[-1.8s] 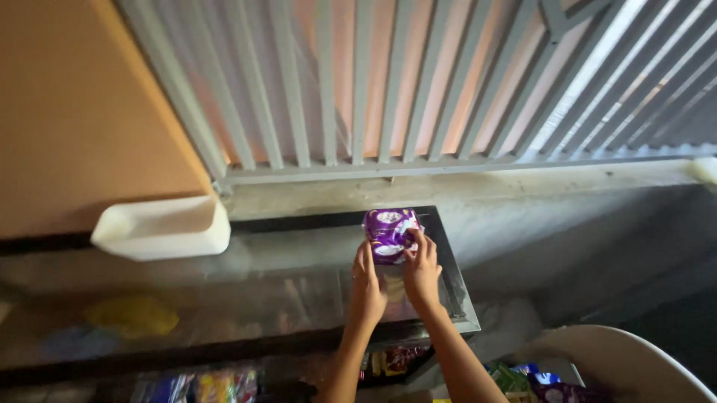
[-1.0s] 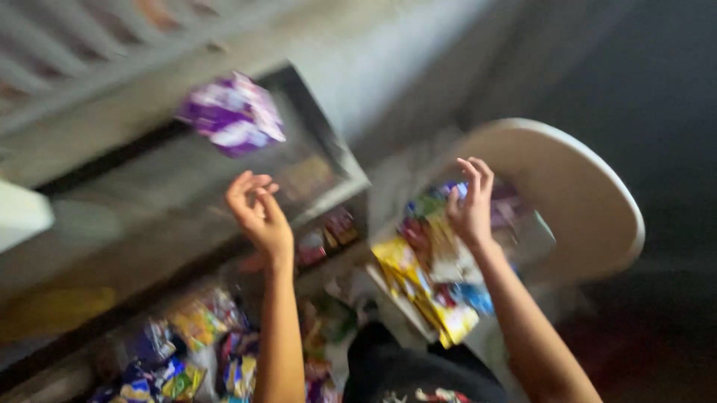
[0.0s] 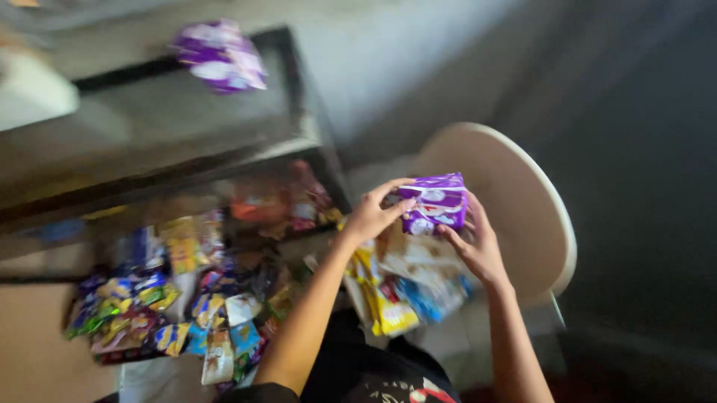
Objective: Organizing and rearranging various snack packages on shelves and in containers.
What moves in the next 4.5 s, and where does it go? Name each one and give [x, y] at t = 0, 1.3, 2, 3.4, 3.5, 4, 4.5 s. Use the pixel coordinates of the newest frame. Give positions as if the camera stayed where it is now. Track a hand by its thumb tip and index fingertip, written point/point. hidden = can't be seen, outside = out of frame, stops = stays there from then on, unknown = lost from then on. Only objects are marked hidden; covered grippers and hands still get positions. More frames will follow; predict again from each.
purple soft pack: [432, 204] [236, 113] stops
white plastic tray: [31, 92] [31, 92] [95, 122] [175, 126] stops
stack of white plastic trays: [34, 109] [34, 109] [105, 143] [75, 191] stops
blue packet with sunburst logo: hidden hidden hidden hidden [421, 210] [435, 203] [447, 227]
left hand: [412, 205]/[412, 182] [52, 117]/outside [108, 131]/[98, 124] [235, 211]/[235, 195] [327, 244]/[337, 231] [430, 252]/[441, 234] [435, 253]/[424, 238]
right hand: [439, 229]/[462, 190] [166, 158]/[134, 130] [142, 162]/[150, 103] [383, 235]/[384, 214] [418, 266]/[418, 245] [444, 284]/[447, 261] [449, 269]/[452, 248]

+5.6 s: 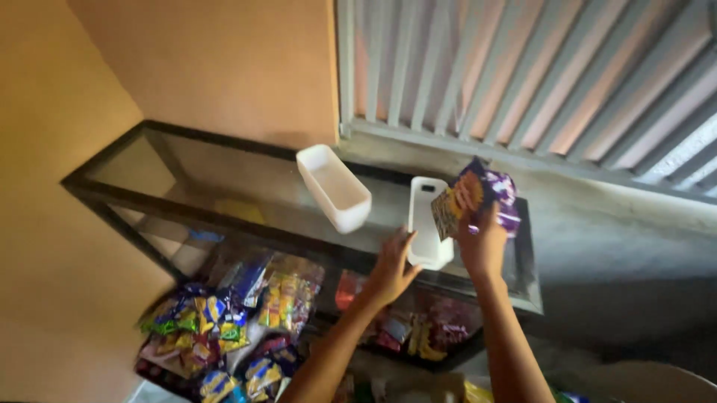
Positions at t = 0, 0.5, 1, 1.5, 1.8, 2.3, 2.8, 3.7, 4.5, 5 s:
white plastic tray: [428, 223] [419, 205] [419, 205] [449, 223] [403, 203] [388, 200] stops
white plastic tray: [333, 186] [333, 186] [344, 175] [450, 153] [459, 191] [441, 201] [441, 201] [441, 201] [441, 201] [434, 203]
stack of white plastic trays: [335, 203] [335, 203] [341, 194] [333, 184] stops
blue packet with sunburst logo: [463, 197] [392, 178] stops
cream coffee sachet: hidden hidden hidden hidden hidden hidden outside outside [477, 182] [443, 168]
left hand: [421, 267]/[413, 231] [397, 254]/[391, 226] [368, 242]/[368, 220] [449, 251]/[457, 244] [392, 243]/[398, 242] [414, 256]/[424, 222] outside outside [447, 263]/[439, 225] [427, 257]/[438, 232]
right hand: [466, 213]/[484, 202] [391, 187]/[403, 159] [356, 207]/[359, 197] [463, 188]/[477, 173] [451, 221]/[455, 219] [435, 256]/[445, 236] outside outside [490, 186]/[498, 175] [455, 159]/[456, 146]

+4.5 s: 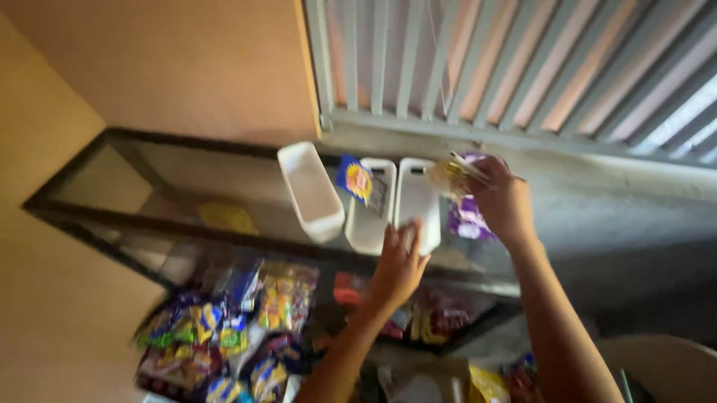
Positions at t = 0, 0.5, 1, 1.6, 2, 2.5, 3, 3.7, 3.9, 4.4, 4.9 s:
cream coffee sachet: [454, 177] [420, 160] [414, 160] stops
cream coffee sachet: hidden hidden hidden hidden outside [537, 392] [538, 400] [490, 300] [450, 221] [408, 173] [413, 169]
left hand: [430, 257]/[420, 222] [410, 253]/[420, 228] [407, 251]/[419, 227] [418, 247]/[423, 224] [511, 362]/[531, 346] outside/[497, 376] [502, 391]/[484, 368] [469, 303]/[467, 281] [433, 247]/[406, 212] [415, 252]/[423, 234] [416, 253]/[424, 233]
right hand: [467, 179]/[474, 168] [432, 151]/[433, 138] [427, 151]/[430, 138] [435, 166]/[460, 131] [590, 318]/[599, 301] outside outside [484, 319]/[489, 293] [447, 233]/[447, 212] [412, 170]/[421, 161] [423, 178]/[432, 157]

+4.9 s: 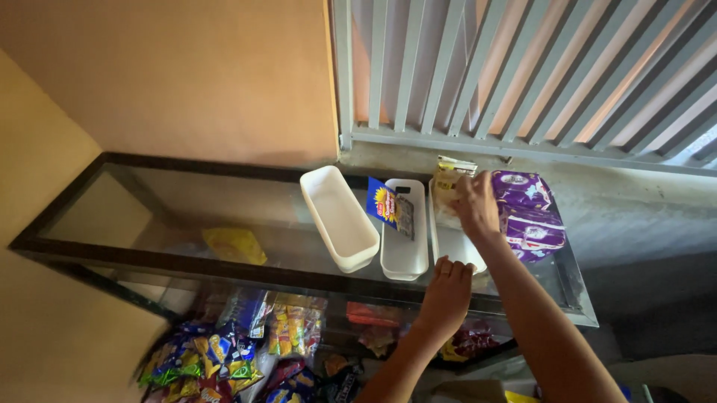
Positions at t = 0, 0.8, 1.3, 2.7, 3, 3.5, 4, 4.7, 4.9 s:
white plastic tray: [456, 235] [448, 233] [448, 233] [448, 233] [448, 233] [421, 227] [432, 226] stops
cream coffee sachet: hidden hidden outside [522, 305] [448, 199] [425, 195] [390, 196] stops
left hand: [463, 287]/[471, 264] [475, 289]/[484, 258] outside [496, 321]/[487, 300] [435, 282]/[431, 252] [432, 283]/[435, 253] [450, 287]/[446, 247] outside/[505, 392] outside/[512, 399]
right hand: [458, 203]/[467, 181] [490, 269]/[481, 246] outside [531, 340]/[526, 312] [453, 212]/[463, 203] [426, 210]/[442, 188] [461, 245]/[493, 208] outside outside

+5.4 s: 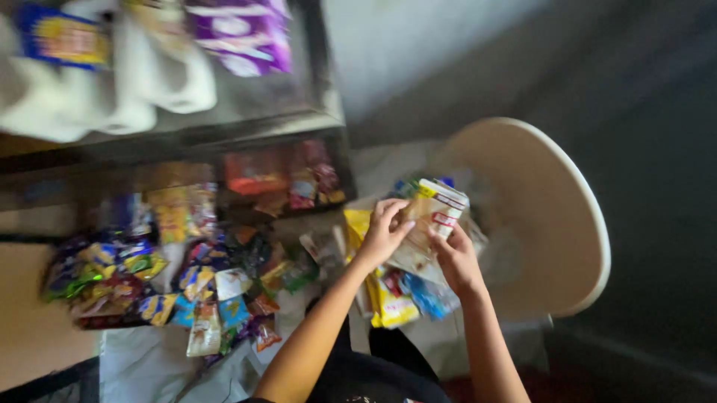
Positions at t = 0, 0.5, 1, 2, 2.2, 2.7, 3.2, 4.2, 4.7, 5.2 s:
white plastic tray: [174, 67] [174, 67] [148, 103] [145, 81] [145, 81] [145, 81] [145, 81] [141, 123] [131, 118] [116, 127]
cream coffee sachet: [432, 215] [209, 86] [154, 76] [113, 50] [113, 50] [113, 50] hidden hidden hidden hidden
cream coffee sachet: hidden hidden hidden hidden [373, 270] [415, 222] [428, 219] [95, 88] [73, 87] [105, 98]
left hand: [411, 222]/[406, 205] [173, 148]/[142, 118] [192, 167]/[162, 123] [211, 165]/[160, 118] [256, 187]/[235, 143] [390, 255]/[387, 236] [405, 232]/[399, 230] [182, 186]/[152, 148] [188, 188]/[164, 152] [179, 188]/[142, 147]
right hand: [433, 235]/[433, 220] [228, 122]/[229, 105] [173, 91]/[167, 51] [201, 113]/[175, 45] [361, 169]/[377, 127] [426, 265]/[430, 237] [438, 247]/[456, 228] [160, 99]/[166, 75] [136, 87]/[99, 33] [160, 84]/[130, 49]

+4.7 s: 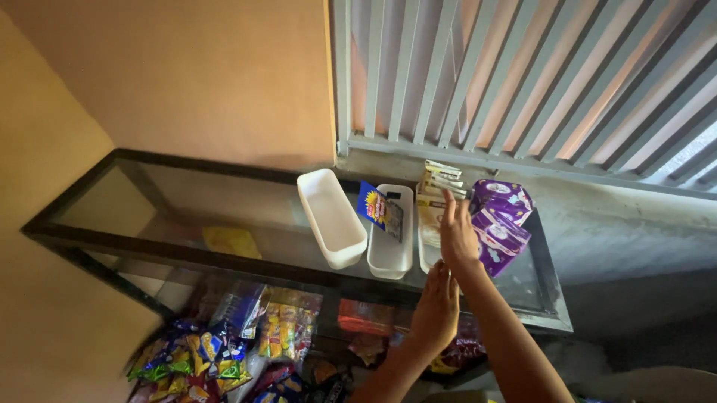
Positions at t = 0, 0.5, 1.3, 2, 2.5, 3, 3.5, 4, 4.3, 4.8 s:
white plastic tray: [436, 241] [437, 245] [451, 232] [451, 232] [451, 232] [451, 232] [436, 246] [428, 242] [428, 243] [435, 230]
cream coffee sachet: [435, 216] [435, 225] [469, 227] [469, 227] [469, 227] [469, 227] hidden hidden hidden hidden
cream coffee sachet: hidden hidden outside outside outside [609, 369] [450, 231] [430, 225] [434, 226] [437, 224]
left hand: [449, 303]/[450, 271] [453, 301]/[451, 265] [508, 336]/[514, 301] outside outside [561, 374]/[552, 352] [440, 308]/[435, 271] [434, 299]/[436, 267] [436, 296]/[435, 263] outside/[544, 369]
right hand: [442, 223]/[450, 191] [453, 225]/[451, 202] [582, 328]/[608, 297] outside outside [596, 391]/[584, 367] [454, 240]/[474, 233] [434, 239]/[436, 214] [439, 253]/[437, 238] [551, 382]/[544, 360]

